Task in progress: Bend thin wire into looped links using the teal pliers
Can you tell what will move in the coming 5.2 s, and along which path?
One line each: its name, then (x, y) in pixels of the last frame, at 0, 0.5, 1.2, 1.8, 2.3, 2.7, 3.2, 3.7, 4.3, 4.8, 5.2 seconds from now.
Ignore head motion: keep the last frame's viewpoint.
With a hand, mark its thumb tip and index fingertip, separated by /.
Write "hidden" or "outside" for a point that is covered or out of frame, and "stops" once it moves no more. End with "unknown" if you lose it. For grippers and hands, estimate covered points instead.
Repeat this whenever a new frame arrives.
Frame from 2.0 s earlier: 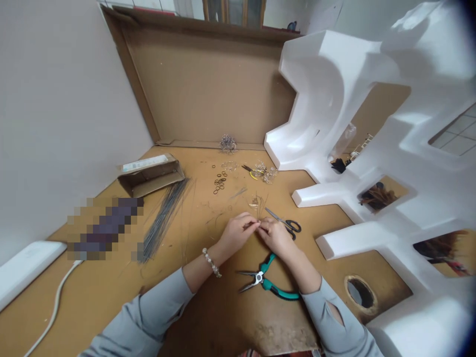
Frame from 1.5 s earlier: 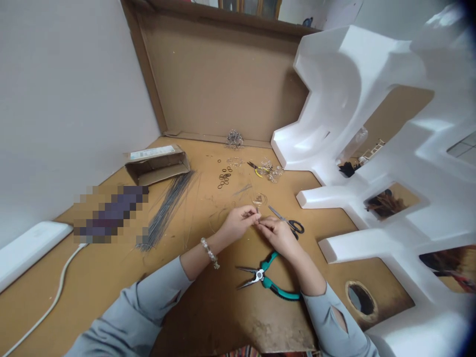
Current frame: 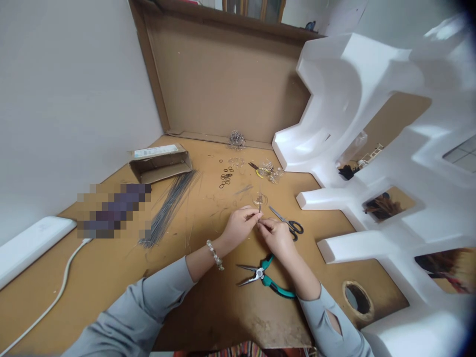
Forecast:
teal-handled pliers: (266, 276) (266, 276) (273, 270) (293, 241) (287, 239) (287, 240) (287, 241) (286, 241) (282, 243) (282, 239) (282, 249)
small bunch of thin wires: (260, 210) (255, 198) (256, 203) (267, 224) (267, 236) (265, 240) (267, 240) (266, 243) (265, 244) (260, 253) (257, 226)
left hand: (261, 214)/(262, 222) (261, 211)/(260, 213) (259, 215)/(258, 218) (265, 236)/(265, 240) (270, 244)/(269, 250) (271, 244)/(271, 250) (272, 244)/(271, 250) (272, 245)/(272, 251) (271, 249)/(269, 254) (270, 250)/(268, 255) (264, 224)/(264, 226)
right hand: (260, 224)/(254, 225) (275, 229)/(272, 230) (283, 277)/(277, 267) (302, 259)/(290, 251) (296, 258)/(284, 250) (295, 257)/(284, 251) (294, 258)/(285, 253) (290, 256)/(288, 256) (277, 251)/(284, 255) (280, 242)/(282, 242) (285, 253)/(287, 251)

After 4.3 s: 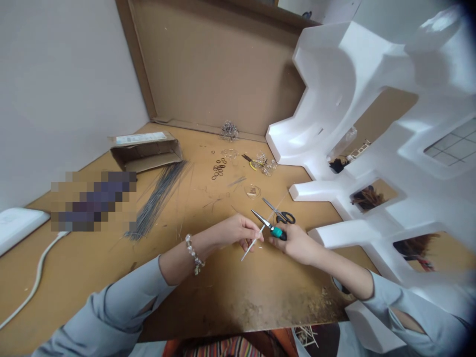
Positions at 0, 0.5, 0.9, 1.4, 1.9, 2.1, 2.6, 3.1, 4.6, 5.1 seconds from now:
teal-handled pliers: (276, 231) (276, 228) (275, 237) (264, 249) (272, 245) (274, 240) (287, 234) stops
small bunch of thin wires: (260, 232) (254, 241) (251, 215) (255, 232) (252, 215) (253, 210) (255, 215) (256, 214) (251, 224) (252, 216)
left hand: (265, 237)/(262, 242) (264, 238)/(261, 244) (258, 213)/(258, 216) (264, 222)/(261, 228) (257, 208)/(259, 215) (259, 209)/(261, 214) (260, 212)/(260, 217) (259, 212)/(262, 217) (257, 221)/(250, 224) (258, 217)/(253, 219)
right hand: (270, 239)/(277, 243) (273, 231)/(275, 231) (278, 241)/(279, 240) (270, 254)/(270, 251) (270, 251)/(275, 241) (270, 244)/(273, 233) (256, 229)/(252, 228) (253, 229)/(249, 230) (249, 234)/(245, 239) (252, 233)/(247, 241)

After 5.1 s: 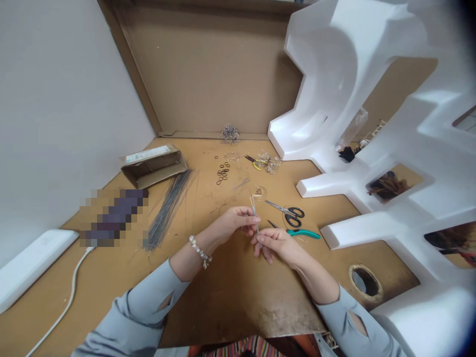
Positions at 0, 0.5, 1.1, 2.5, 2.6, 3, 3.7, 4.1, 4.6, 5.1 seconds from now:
teal-handled pliers: (296, 236) (296, 236) (296, 236) (282, 240) (284, 243) (288, 240) (303, 236) (302, 232) (301, 238) (295, 239)
small bunch of thin wires: (256, 219) (260, 234) (257, 225) (249, 209) (249, 210) (249, 211) (255, 218) (261, 228) (261, 227) (265, 250)
left hand: (261, 220)/(257, 223) (260, 240)/(258, 245) (260, 222)/(255, 224) (254, 208)/(253, 212) (254, 208)/(253, 212) (253, 210)/(253, 213) (258, 219)/(259, 225) (266, 231)/(267, 238) (266, 227)/(268, 235) (274, 246)/(275, 256)
right hand: (257, 237)/(253, 245) (254, 242)/(253, 248) (258, 233)/(254, 242) (275, 247)/(273, 228) (283, 258)/(281, 228) (300, 256)/(288, 228) (314, 249)/(296, 234) (309, 252)/(293, 235) (311, 256)/(292, 240) (306, 256)/(292, 248)

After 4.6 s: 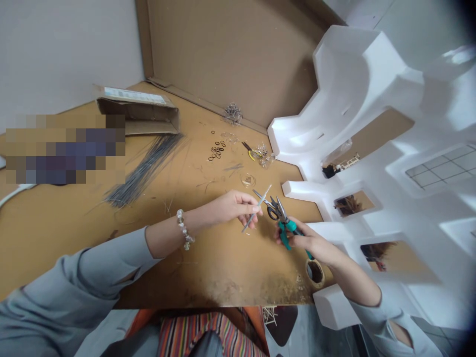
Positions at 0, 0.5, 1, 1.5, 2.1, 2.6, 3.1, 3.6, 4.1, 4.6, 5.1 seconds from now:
teal-handled pliers: (286, 227) (282, 226) (282, 227) (281, 227) (281, 225) (280, 225) (279, 226) (274, 225) (272, 221) (271, 222) (267, 217)
small bunch of thin wires: (257, 209) (256, 230) (256, 232) (256, 233) (255, 232) (254, 232) (254, 232) (252, 230) (249, 228) (248, 228) (245, 224)
left hand: (262, 210)/(260, 218) (267, 227)/(263, 237) (266, 229)/(264, 237) (268, 229)/(262, 239) (268, 230)/(264, 236) (266, 230)/(262, 236) (264, 230)/(261, 237) (261, 229)/(254, 235) (259, 226)/(252, 233) (257, 225)/(252, 232) (255, 221)/(250, 227)
right hand: (290, 243)/(277, 227) (288, 242)/(278, 233) (284, 240)/(276, 234) (283, 239)/(276, 235) (283, 238)/(278, 235) (282, 238)/(277, 236) (280, 237)/(277, 237) (272, 232)/(276, 234) (269, 232)/(271, 231) (266, 226)/(270, 231) (263, 222)/(267, 227)

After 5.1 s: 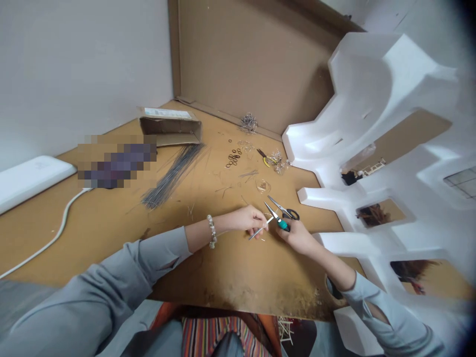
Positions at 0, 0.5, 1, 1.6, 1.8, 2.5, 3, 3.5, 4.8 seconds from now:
teal-handled pliers: (283, 224) (285, 225) (290, 220) (289, 226) (291, 224) (280, 238) (286, 235) (292, 240) (292, 240)
small bunch of thin wires: (260, 229) (263, 232) (266, 229) (265, 226) (266, 225) (255, 195) (256, 204) (261, 219) (271, 215)
left hand: (271, 227)/(265, 232) (275, 230)/(269, 234) (276, 229)/(269, 233) (275, 224)/(272, 230) (274, 222)/(272, 230) (256, 193)/(254, 198) (259, 205)/(253, 211) (267, 216)/(262, 224) (269, 224)/(263, 228)
right hand: (278, 229)/(283, 234) (283, 228)/(284, 229) (288, 224)/(288, 222) (282, 233)/(280, 230) (285, 230)/(282, 228) (278, 239)/(281, 230) (283, 236)/(289, 227) (267, 214)/(265, 209) (273, 213)/(269, 212)

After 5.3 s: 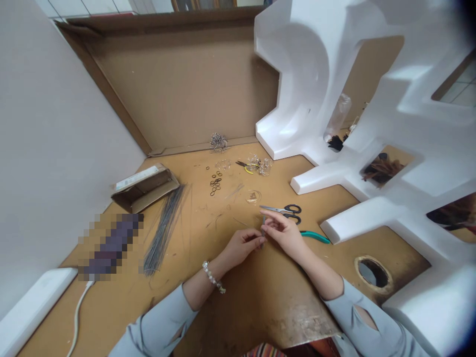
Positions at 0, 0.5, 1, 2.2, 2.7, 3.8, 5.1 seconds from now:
small bunch of thin wires: (263, 231) (262, 231) (257, 230) (258, 230) (258, 230) (261, 228) (238, 187)
left hand: (265, 240)/(263, 247) (265, 240)/(263, 247) (258, 238)/(263, 240) (259, 237)/(263, 241) (260, 237)/(261, 241) (258, 232)/(258, 237) (239, 196)/(231, 193)
right hand: (263, 227)/(259, 213) (263, 227)/(257, 218) (261, 231)/(254, 227) (261, 230)/(257, 230) (260, 230)/(257, 230) (264, 225)/(261, 224) (270, 223)/(264, 222)

